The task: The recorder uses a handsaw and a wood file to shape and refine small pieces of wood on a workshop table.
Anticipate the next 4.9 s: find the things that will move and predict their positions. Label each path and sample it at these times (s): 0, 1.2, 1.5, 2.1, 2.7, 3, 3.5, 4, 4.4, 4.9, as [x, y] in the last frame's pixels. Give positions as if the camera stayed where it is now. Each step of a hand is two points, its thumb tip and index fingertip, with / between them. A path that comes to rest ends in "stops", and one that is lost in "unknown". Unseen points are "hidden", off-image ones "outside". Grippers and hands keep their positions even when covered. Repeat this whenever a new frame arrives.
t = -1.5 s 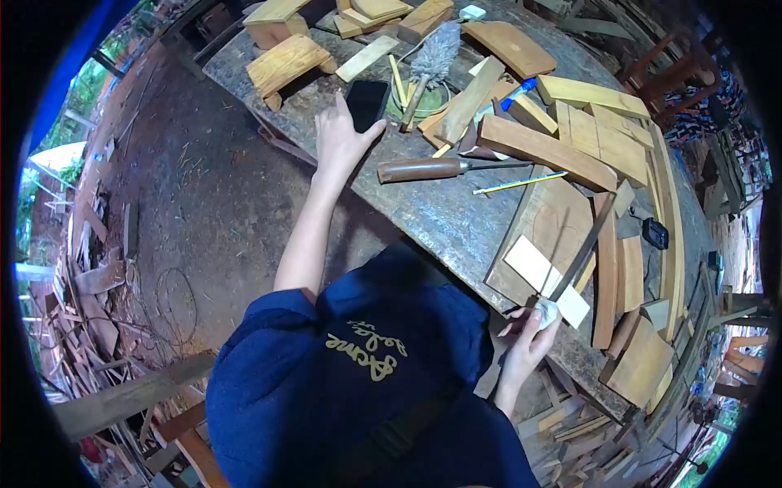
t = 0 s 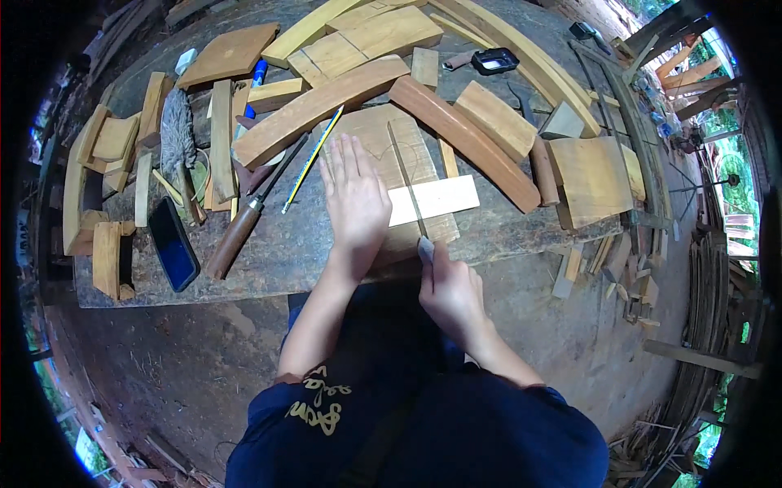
thin saw blade with white wrapped handle: [409, 193] [419, 194] [417, 191] [423, 229] [399, 173] [412, 202] [424, 213] [420, 195] [422, 203] [425, 198]
small flat pale wood slat: [423, 201] [420, 189] [422, 189] [421, 196] [411, 174] [415, 184] [410, 174] stops
left hand: [367, 174]/[353, 138] [368, 174]/[349, 127] [368, 171]/[351, 129] [366, 185]/[346, 138] [371, 168]/[348, 141] [375, 174]/[350, 147] [371, 161]/[346, 133] [376, 162]/[354, 133] stops
right hand: [428, 260]/[434, 256] [436, 267]/[445, 268] [436, 269]/[444, 269] [443, 300]/[449, 295] [425, 238]/[434, 249] [436, 269]/[446, 272] [448, 284]/[457, 282] [448, 267]/[454, 263] [449, 276]/[455, 268] [454, 271]/[458, 261]

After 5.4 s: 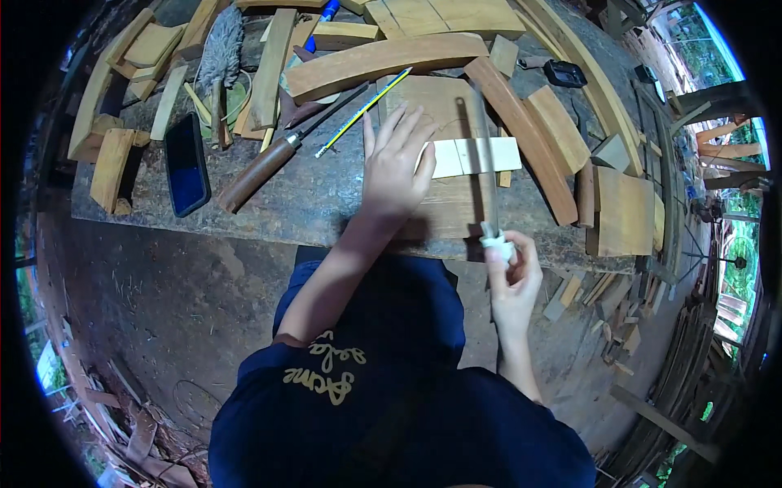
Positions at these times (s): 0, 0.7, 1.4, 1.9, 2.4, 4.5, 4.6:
thin saw blade with white wrapped handle: [486, 171] [464, 171] [465, 173] [466, 183] [469, 192] [472, 203] [472, 202]
left hand: [429, 147]/[430, 125] [434, 154]/[434, 140] [437, 154]/[435, 134] [430, 147]/[426, 124] [429, 147]/[427, 124] [431, 134]/[416, 88] unknown
right hand: [492, 248]/[501, 235] [481, 258]/[492, 227] [477, 253]/[484, 258] [478, 267]/[484, 266] [480, 277]/[486, 280] stops

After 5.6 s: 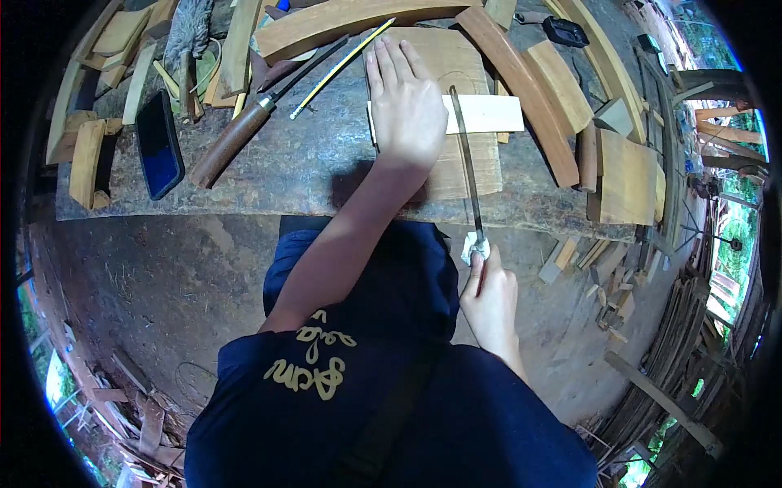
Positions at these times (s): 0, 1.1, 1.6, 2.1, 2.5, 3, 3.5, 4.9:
thin saw blade with white wrapped handle: [468, 167] [462, 152] [462, 148] [462, 151] [462, 132] [464, 150] [463, 137] [465, 119]
right hand: [475, 251]/[480, 246] [471, 237]/[482, 237] [470, 239]/[479, 239] [469, 239]/[479, 236] [473, 225]/[479, 223] [473, 241]/[480, 238] [479, 226]/[482, 219] [478, 210]/[481, 207]

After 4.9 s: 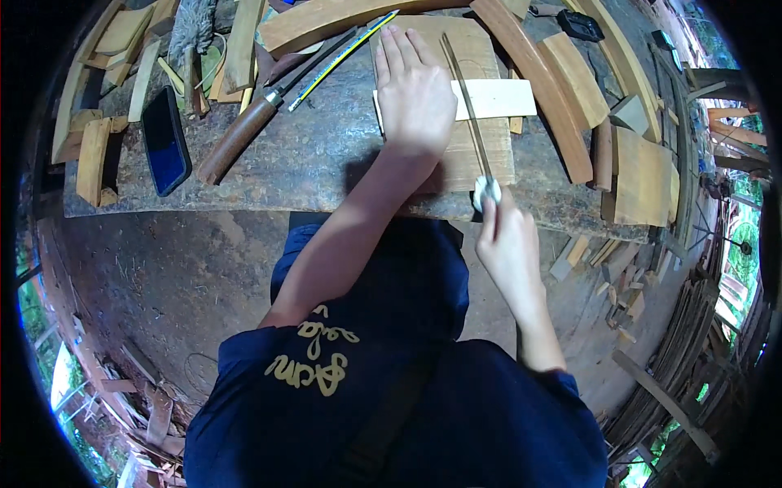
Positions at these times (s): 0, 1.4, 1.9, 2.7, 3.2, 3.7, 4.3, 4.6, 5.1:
thin saw blade with white wrapped handle: [470, 113] [460, 127] [458, 129] [470, 150] [465, 113] [473, 129] [481, 118] [493, 173] [598, 157]
small flat pale wood slat: [456, 100] [454, 105] [450, 104] [450, 105] [455, 103] [461, 119] [471, 119] stops
left hand: [419, 75]/[399, 30] [415, 83]/[400, 37] [410, 84]/[396, 41] [416, 79]/[397, 37] [420, 75]/[401, 33] [430, 89]/[410, 44] [438, 90]/[420, 44] [441, 92]/[425, 43] [455, 146]/[443, 95]
right hand: [484, 207]/[488, 203] [478, 216]/[483, 218] [480, 223]/[483, 221] [484, 235]/[488, 223] [481, 213]/[487, 214] [486, 212]/[488, 214] [485, 216]/[488, 216] [500, 260]/[496, 260] [548, 224]/[529, 223]

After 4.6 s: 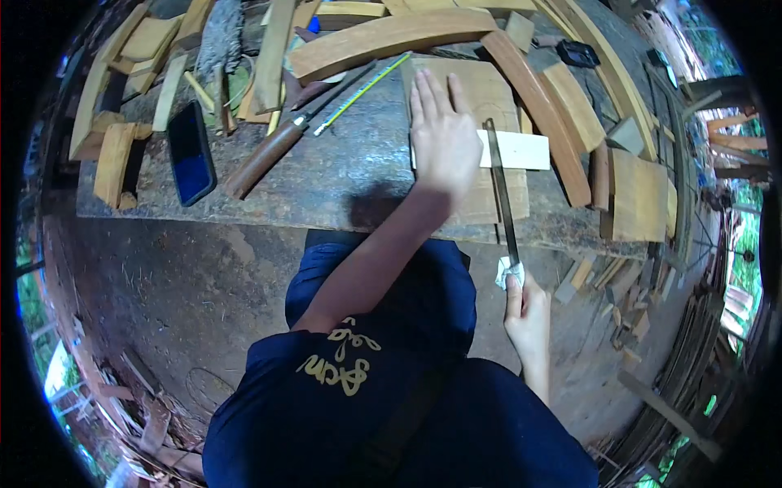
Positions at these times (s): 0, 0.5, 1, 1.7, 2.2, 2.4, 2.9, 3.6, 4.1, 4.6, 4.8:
thin saw blade with white wrapped handle: [502, 196] [598, 177] [569, 153] [489, 153] [483, 154] [487, 137] [479, 155] [479, 138] [479, 126] [555, 106] [496, 140]
small flat pale wood slat: [481, 149] [479, 149] [478, 135] [479, 134] [475, 132] [479, 112] [477, 115] [472, 112] [472, 113] [475, 127] [478, 124]
left hand: [455, 120]/[441, 75] [468, 171]/[458, 124] [457, 153]/[451, 142] [454, 139]/[448, 133] [444, 103]/[432, 104] [463, 120]/[450, 111] [447, 130]/[447, 124] [444, 131]/[445, 124] [450, 120]/[444, 116] [454, 126]/[457, 115] [451, 119]/[448, 100]
right hand: [509, 278]/[505, 278] [554, 242]/[536, 242] [529, 236]/[514, 231] [499, 243]/[500, 246] [493, 246]/[496, 246] [502, 233]/[502, 234] [490, 239]/[494, 239] [489, 216]/[488, 224] [490, 214]/[493, 219] [534, 198]/[528, 197] [505, 220]/[504, 223]

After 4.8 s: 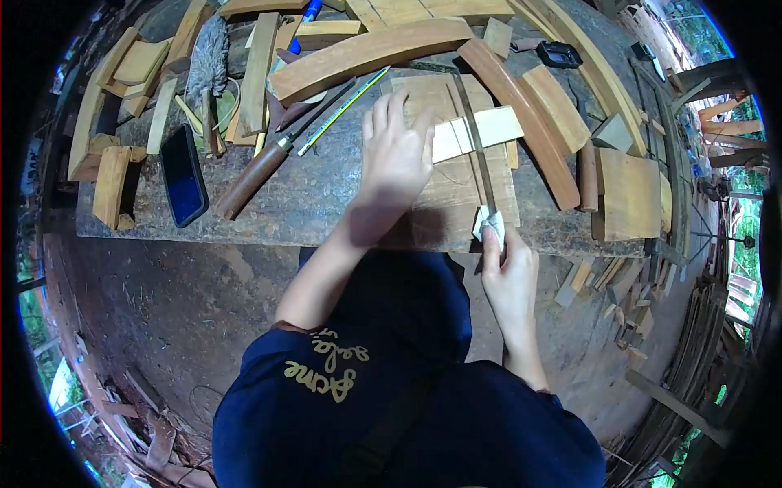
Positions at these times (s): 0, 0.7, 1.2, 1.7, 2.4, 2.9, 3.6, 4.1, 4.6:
thin saw blade with white wrapped handle: [479, 150] [461, 160] [466, 177] [469, 182] [473, 188] [471, 180] [494, 199] [529, 177] [494, 168]
small flat pale wood slat: [459, 135] [451, 142] [447, 142] [448, 143] [451, 147] [453, 146] [459, 143] [460, 156] [454, 163]
left hand: [432, 132]/[429, 113] [431, 134]/[405, 103] [431, 134]/[404, 103] [432, 132]/[407, 101] [434, 141]/[415, 103] [433, 143]/[415, 107] [444, 143]/[433, 129] [446, 191]/[440, 144] [428, 183]/[422, 150]
right hand: [491, 230]/[491, 233] [481, 238]/[489, 244] [485, 262]/[490, 261] [487, 261]/[490, 261] [492, 267]/[494, 263] [487, 266]/[488, 266] [500, 273]/[495, 271] [511, 259]/[509, 262] [493, 260]/[495, 254]

